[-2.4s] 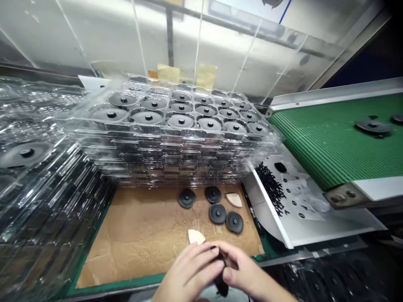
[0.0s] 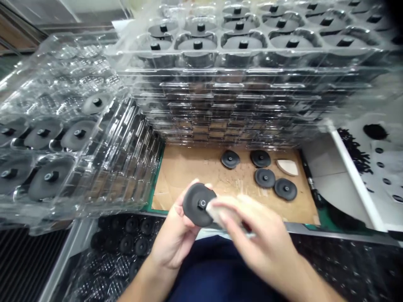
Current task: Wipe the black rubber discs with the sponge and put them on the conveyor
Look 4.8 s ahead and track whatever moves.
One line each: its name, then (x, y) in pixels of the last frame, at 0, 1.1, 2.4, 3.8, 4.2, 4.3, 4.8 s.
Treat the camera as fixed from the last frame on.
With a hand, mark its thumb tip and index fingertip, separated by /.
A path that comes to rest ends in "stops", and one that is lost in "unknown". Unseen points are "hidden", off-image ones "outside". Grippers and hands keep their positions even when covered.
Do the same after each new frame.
black rubber disc: (200, 205) (213, 190) (211, 211) (221, 214) (217, 206) (215, 208) (213, 207)
cream wedge-shaped sponge: (216, 212) (231, 202) (239, 214) (241, 189) (257, 219) (254, 213) (234, 220)
left hand: (202, 215)/(198, 183) (205, 192)/(205, 174) (200, 217)/(204, 188) (205, 225)/(210, 188) (206, 220)/(205, 183) (206, 219)/(205, 184) (200, 221)/(205, 185)
right hand: (221, 218)/(209, 210) (232, 204)/(228, 197) (235, 217)/(221, 206) (241, 212)/(229, 199) (256, 227)/(244, 214) (258, 213)/(246, 202) (235, 218)/(229, 211)

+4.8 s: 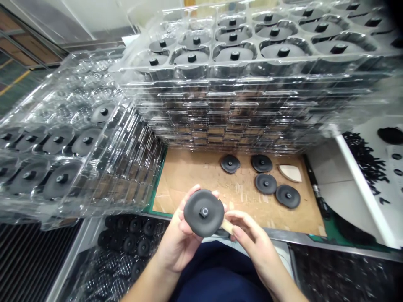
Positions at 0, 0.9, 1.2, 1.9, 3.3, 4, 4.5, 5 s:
black rubber disc: (204, 213) (215, 208) (213, 213) (203, 209) (217, 243) (211, 228) (211, 224) (211, 223)
cream wedge-shaped sponge: (228, 226) (246, 194) (227, 207) (206, 228) (225, 203) (235, 209) (203, 242) (225, 189)
left hand: (189, 226)/(198, 191) (207, 216)/(209, 191) (209, 227)/(205, 194) (211, 217)/(208, 193) (203, 256)/(224, 219) (198, 234)/(210, 203) (212, 242)/(221, 212) (206, 236)/(215, 204)
right hand: (230, 224)/(225, 217) (244, 207)/(240, 190) (234, 215)/(217, 203) (207, 218)/(192, 211) (229, 211)/(214, 205) (236, 212)/(229, 205) (218, 239)/(205, 248) (228, 195)/(217, 191)

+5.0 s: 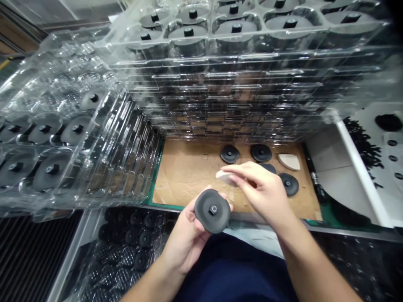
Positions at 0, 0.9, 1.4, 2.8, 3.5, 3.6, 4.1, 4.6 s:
black rubber disc: (212, 211) (210, 200) (215, 227) (211, 236) (209, 203) (203, 209) (217, 222) (213, 214)
cream wedge-shaped sponge: (225, 177) (200, 222) hidden hidden (200, 219) (211, 229) (218, 199) (223, 177)
left hand: (208, 222)/(216, 192) (219, 220)/(219, 196) (220, 227)/(224, 207) (214, 224)/(218, 191) (213, 223)/(211, 191) (213, 224)/(210, 191) (219, 234)/(221, 194) (212, 222)/(220, 195)
right hand: (229, 182)/(217, 179) (214, 216)/(199, 208) (218, 208)/(198, 212) (222, 213)/(201, 213) (218, 226)/(204, 214) (208, 223)/(195, 218) (238, 213)/(220, 207) (230, 186)/(216, 182)

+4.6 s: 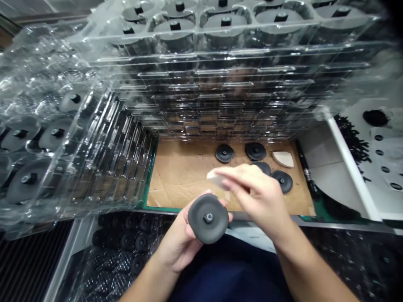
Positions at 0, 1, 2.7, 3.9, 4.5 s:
black rubber disc: (208, 218) (206, 213) (204, 235) (199, 208) (215, 206)
cream wedge-shaped sponge: (217, 179) (205, 192) hidden hidden (229, 214)
left hand: (207, 227)/(215, 197) (196, 231)/(205, 196) (196, 228)/(215, 199) (175, 224)/(194, 186) (213, 225)/(197, 176)
right hand: (225, 187)/(210, 184) (218, 194)/(202, 197) (204, 208)/(184, 210) (223, 202)/(216, 197) (233, 207)/(226, 203)

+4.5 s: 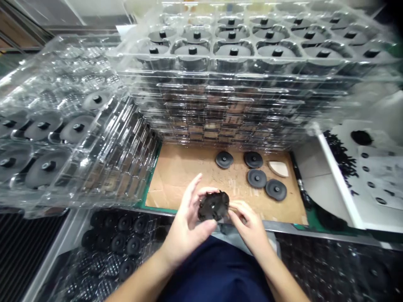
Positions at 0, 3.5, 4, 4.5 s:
black rubber disc: (213, 207) (66, 100) stops
cream wedge-shaped sponge: (227, 216) (204, 196) stops
black rubber disc: hidden outside outside (274, 217)
right hand: (231, 209)/(224, 205) (247, 173)/(243, 181) outside (279, 224)/(277, 178)

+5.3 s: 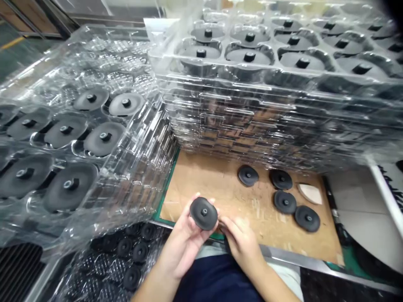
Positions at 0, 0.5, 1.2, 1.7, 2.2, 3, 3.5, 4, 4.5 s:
cream wedge-shaped sponge: (222, 224) (217, 255) (276, 252) (251, 224) (252, 221) (273, 272) (286, 237) (290, 260) (291, 235)
black rubber disc: (204, 213) (214, 227) (255, 237) (249, 221) (244, 222) (262, 244) (275, 255) (276, 263) (288, 263)
left hand: (192, 216)/(199, 197) (218, 236)/(217, 204) (237, 240)/(236, 204) (235, 222)/(230, 194) (230, 220)/(227, 196) (261, 258)/(238, 208) (257, 271)/(250, 215) (261, 277)/(250, 219) (265, 285)/(252, 219)
right hand: (225, 224)/(217, 217) (221, 246)/(205, 235) (283, 248)/(269, 236) (249, 229)/(249, 215) (256, 223)/(249, 211) (276, 270)/(261, 256) (290, 257)/(272, 250) (295, 267)/(274, 255) (297, 273)/(282, 262)

